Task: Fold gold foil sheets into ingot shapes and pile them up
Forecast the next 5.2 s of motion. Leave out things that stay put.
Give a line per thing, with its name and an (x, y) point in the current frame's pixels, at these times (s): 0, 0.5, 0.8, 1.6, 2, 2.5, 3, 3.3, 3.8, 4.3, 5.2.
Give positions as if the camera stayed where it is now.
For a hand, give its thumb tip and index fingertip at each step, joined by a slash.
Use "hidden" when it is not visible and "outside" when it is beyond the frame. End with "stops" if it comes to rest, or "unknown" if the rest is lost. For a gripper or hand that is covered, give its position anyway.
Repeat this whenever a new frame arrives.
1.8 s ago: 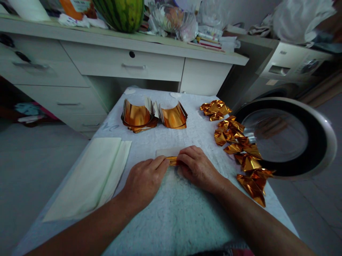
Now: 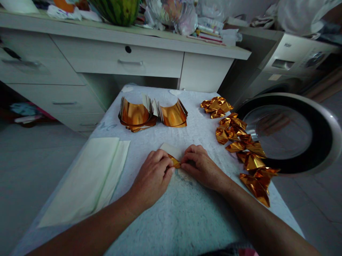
left hand: (171, 167)/(173, 171) (170, 167)/(172, 171) (171, 165)/(172, 169) (171, 165)/(171, 169) (171, 166)/(179, 165) (173, 166)/(180, 164) (172, 167)/(179, 163) (171, 167)/(179, 163) (171, 167)/(179, 163) (167, 158)/(165, 146) (163, 158)/(160, 142)
right hand: (182, 165)/(182, 167) (181, 164)/(183, 166) (180, 163)/(183, 166) (182, 163)/(183, 165) (181, 163)/(183, 165) (179, 164)/(183, 157) (183, 164)/(182, 150) (188, 164)/(181, 148) (192, 164)/(184, 149) (182, 163)/(183, 149) (183, 165)/(183, 148)

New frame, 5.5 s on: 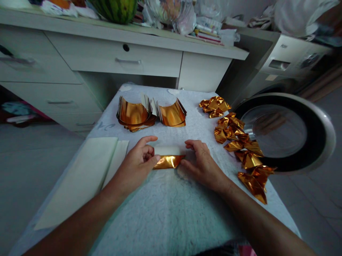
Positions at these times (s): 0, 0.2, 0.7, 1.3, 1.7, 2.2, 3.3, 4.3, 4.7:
gold foil sheet with white backing: (169, 156) (167, 147) (174, 151) (176, 157) (175, 160) (175, 160) (174, 160) stops
left hand: (160, 155)/(159, 140) (159, 151)/(156, 137) (168, 162)/(166, 143) (166, 168)/(177, 161) (173, 176)/(179, 176) (171, 177)/(173, 179) (171, 174)/(172, 180) (167, 174)/(168, 177) (167, 172)/(168, 177)
right hand: (184, 160)/(184, 144) (190, 150)/(189, 141) (185, 150)/(188, 154) (183, 154)/(186, 151) (184, 158)/(179, 159) (187, 174)/(178, 169) (179, 171)/(176, 173) (176, 168)/(176, 171) (176, 168)/(177, 170)

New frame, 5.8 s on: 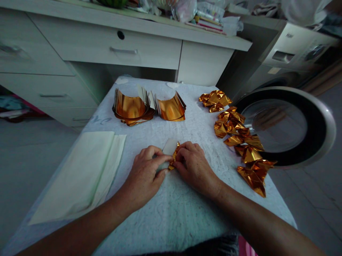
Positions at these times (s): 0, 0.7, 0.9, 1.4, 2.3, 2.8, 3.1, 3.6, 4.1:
left hand: (164, 169)/(173, 161) (166, 167)/(174, 161) (166, 168)/(174, 162) (164, 169)/(174, 162) (164, 169)/(174, 162) (166, 166)/(173, 160) (168, 166)/(174, 163) (166, 166)/(174, 163) (170, 166)/(175, 161)
right hand: (175, 161)/(178, 163) (176, 161)/(176, 160) (176, 162)/(176, 159) (172, 164)/(176, 159) (185, 161)/(177, 156) (174, 165)/(177, 156) (176, 164)/(177, 154) (185, 162)/(177, 152) (190, 163)/(178, 152)

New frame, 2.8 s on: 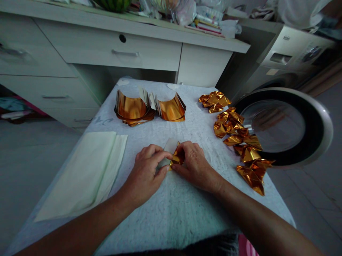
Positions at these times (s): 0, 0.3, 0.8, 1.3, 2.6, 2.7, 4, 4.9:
left hand: (167, 165)/(173, 159) (168, 165)/(174, 162) (167, 166)/(175, 162) (171, 165)/(176, 160) (171, 165)/(180, 160) (171, 165)/(180, 160) (170, 164)/(174, 141) (171, 165)/(170, 137)
right hand: (174, 164)/(177, 155) (176, 164)/(177, 153) (185, 161)/(177, 152) (191, 162)/(179, 152) (196, 159)/(183, 149) (195, 159)/(181, 148) (182, 152)/(177, 144) (182, 151)/(181, 146)

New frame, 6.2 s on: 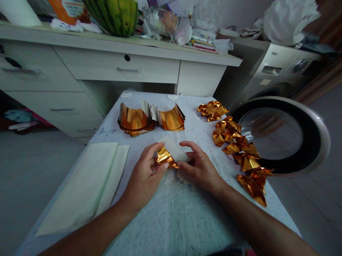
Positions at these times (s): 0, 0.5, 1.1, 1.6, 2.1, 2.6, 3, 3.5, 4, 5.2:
gold foil sheet with white backing: (170, 155) (170, 154) (168, 162) stops
left hand: (168, 162)/(163, 145) (164, 157)/(165, 150) (162, 162)/(170, 157) (164, 166)/(174, 162) (163, 170)/(173, 161) (164, 170)/(170, 163) (165, 171)/(171, 163) (164, 171)/(172, 162) (164, 169)/(170, 168) (165, 172)/(171, 174)
right hand: (177, 164)/(179, 146) (185, 163)/(181, 143) (179, 173)/(172, 178) (173, 173)/(170, 176) (171, 173)/(172, 172) (170, 171)/(171, 171) (170, 171)/(171, 170) (171, 170)/(171, 171) (169, 174)/(171, 171) (173, 172)/(174, 163)

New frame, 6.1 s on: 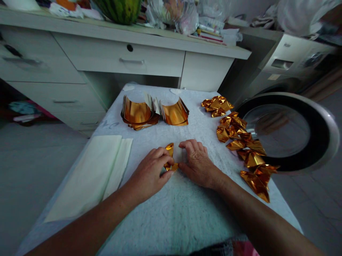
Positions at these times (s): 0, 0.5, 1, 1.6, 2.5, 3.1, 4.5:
left hand: (171, 170)/(174, 167) (171, 167)/(175, 168) (168, 164)/(167, 141) (170, 166)/(176, 154) (173, 163)/(178, 154) (173, 163)/(178, 154) (171, 162)/(170, 146)
right hand: (184, 163)/(179, 148) (177, 162)/(181, 148) (175, 167)/(180, 147) (179, 160)/(180, 145) (181, 147)/(180, 142) (182, 149)/(178, 149) (187, 148)/(179, 145)

